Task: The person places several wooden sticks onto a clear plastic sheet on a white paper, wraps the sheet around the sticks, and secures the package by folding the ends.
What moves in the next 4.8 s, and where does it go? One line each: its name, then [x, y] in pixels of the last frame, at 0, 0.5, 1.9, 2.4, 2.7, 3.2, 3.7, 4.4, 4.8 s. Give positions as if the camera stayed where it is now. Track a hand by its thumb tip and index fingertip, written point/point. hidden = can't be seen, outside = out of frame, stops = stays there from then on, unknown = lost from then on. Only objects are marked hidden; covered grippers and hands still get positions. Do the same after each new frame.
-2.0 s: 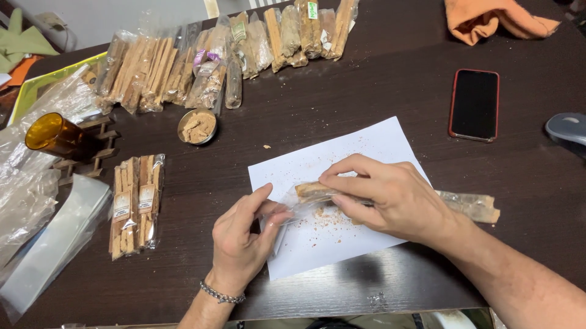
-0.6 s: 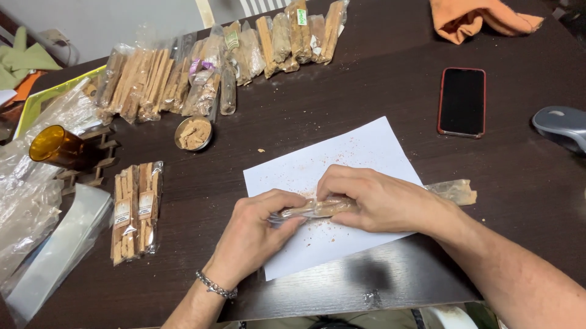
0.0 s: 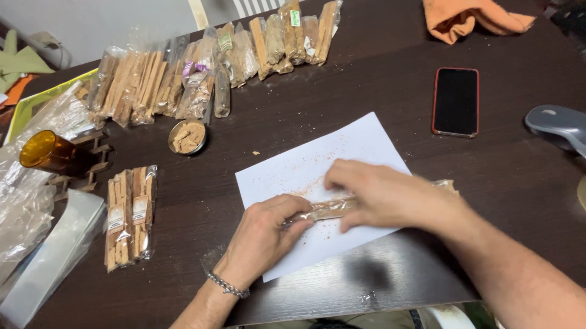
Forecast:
bundle of wooden sticks: [341, 208] [329, 201] [320, 210] [315, 219] [302, 218] [299, 223] [294, 222] [290, 220] [284, 220]
clear plastic sleeve: [275, 227] [278, 218] [261, 217] [266, 223] [261, 218] [264, 224] [264, 221] stops
cloudy worn plastic wrapper: [421, 195] [389, 185] [381, 209] [372, 219] [374, 227] [369, 230] [382, 242] [380, 240] [366, 232]
left hand: [314, 222]/[310, 212] [308, 219]/[305, 205] [297, 212]/[293, 223] [319, 216]/[321, 222] [318, 215]/[323, 226] [314, 222]/[336, 225] [325, 225]/[335, 225] [323, 227]/[328, 225] [324, 222]/[328, 222]
right hand: [341, 234]/[333, 192] [348, 204]/[339, 196] [349, 217]/[378, 213] [351, 247]/[372, 221] [346, 230]/[379, 227] [340, 250]/[363, 225] [346, 234]/[357, 240] [345, 230]/[359, 237] [342, 225]/[339, 233]

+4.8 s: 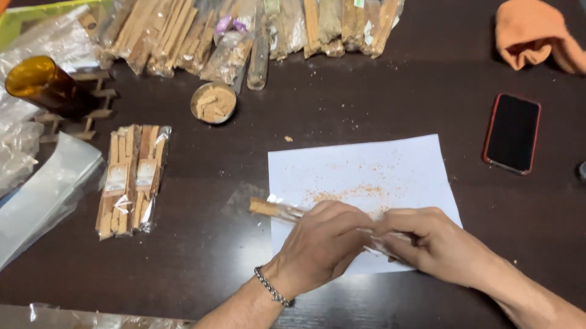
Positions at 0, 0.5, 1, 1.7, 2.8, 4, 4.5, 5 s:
bundle of wooden sticks: [316, 222] [315, 227] [317, 222] [316, 219] [321, 219] [327, 209] [323, 209] [328, 211]
clear plastic sleeve: [298, 216] [297, 223] [300, 219] [304, 218] [313, 217] [319, 206] [317, 207] [324, 213]
cloudy worn plastic wrapper: [403, 253] [399, 247] [407, 250] [411, 256] [428, 266] [437, 278] [440, 275] [453, 274]
left hand: [369, 236]/[373, 238] [369, 241]/[372, 244] [374, 252]/[375, 240] [363, 228]/[368, 236] [369, 223]/[372, 226] [368, 224]/[372, 234] [362, 227]/[371, 221] [349, 218]/[365, 216]
right hand: [377, 240]/[371, 247] [369, 268]/[386, 245] [410, 252]/[404, 253] [390, 250]/[399, 253] [375, 240]/[404, 251] [375, 244]/[391, 271] [385, 235]/[393, 263] [395, 236]/[390, 269]

